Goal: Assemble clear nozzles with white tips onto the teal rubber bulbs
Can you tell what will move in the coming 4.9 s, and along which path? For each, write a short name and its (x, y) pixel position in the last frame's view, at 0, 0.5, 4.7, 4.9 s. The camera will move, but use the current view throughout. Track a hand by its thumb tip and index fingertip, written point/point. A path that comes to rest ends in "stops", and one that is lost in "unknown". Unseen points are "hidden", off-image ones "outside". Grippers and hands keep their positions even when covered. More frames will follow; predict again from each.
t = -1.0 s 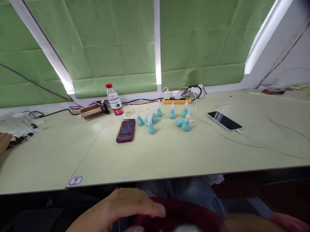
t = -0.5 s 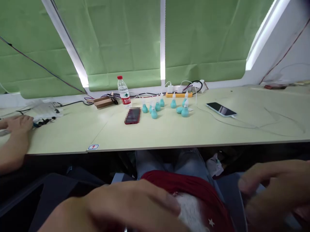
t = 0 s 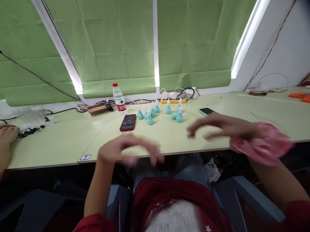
left hand: (147, 141)/(159, 132) (155, 116)/(155, 108) (152, 115)/(151, 110) (152, 114)/(153, 107)
right hand: (195, 134)/(189, 130) (178, 114)/(181, 116) (170, 123)/(172, 124) (161, 116)/(162, 115)

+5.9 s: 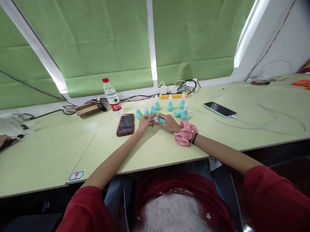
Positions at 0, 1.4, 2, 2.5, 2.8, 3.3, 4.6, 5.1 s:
right hand: (156, 123)/(157, 121) (157, 120)/(156, 117) (157, 121)/(157, 118) (160, 120)/(158, 118) (162, 121)/(157, 116) (160, 121)/(158, 117) (157, 118)/(159, 122) (161, 115)/(160, 119)

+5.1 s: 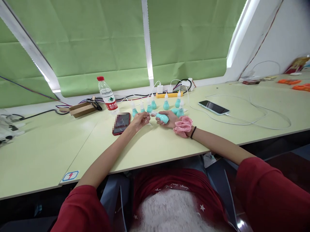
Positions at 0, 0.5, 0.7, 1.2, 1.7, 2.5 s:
teal rubber bulb with clear nozzle: (163, 119) (160, 121) (160, 120) (161, 120) (158, 123) (160, 118)
left hand: (150, 114)/(150, 116) (151, 124)/(153, 124) (152, 123)/(155, 124) (150, 118)/(152, 117) (156, 118)/(151, 124) (153, 119)/(150, 121)
right hand: (158, 113)/(157, 117) (154, 123)/(155, 120) (153, 122)/(155, 120) (154, 118)/(156, 116) (155, 126)/(153, 124) (158, 114)/(159, 113)

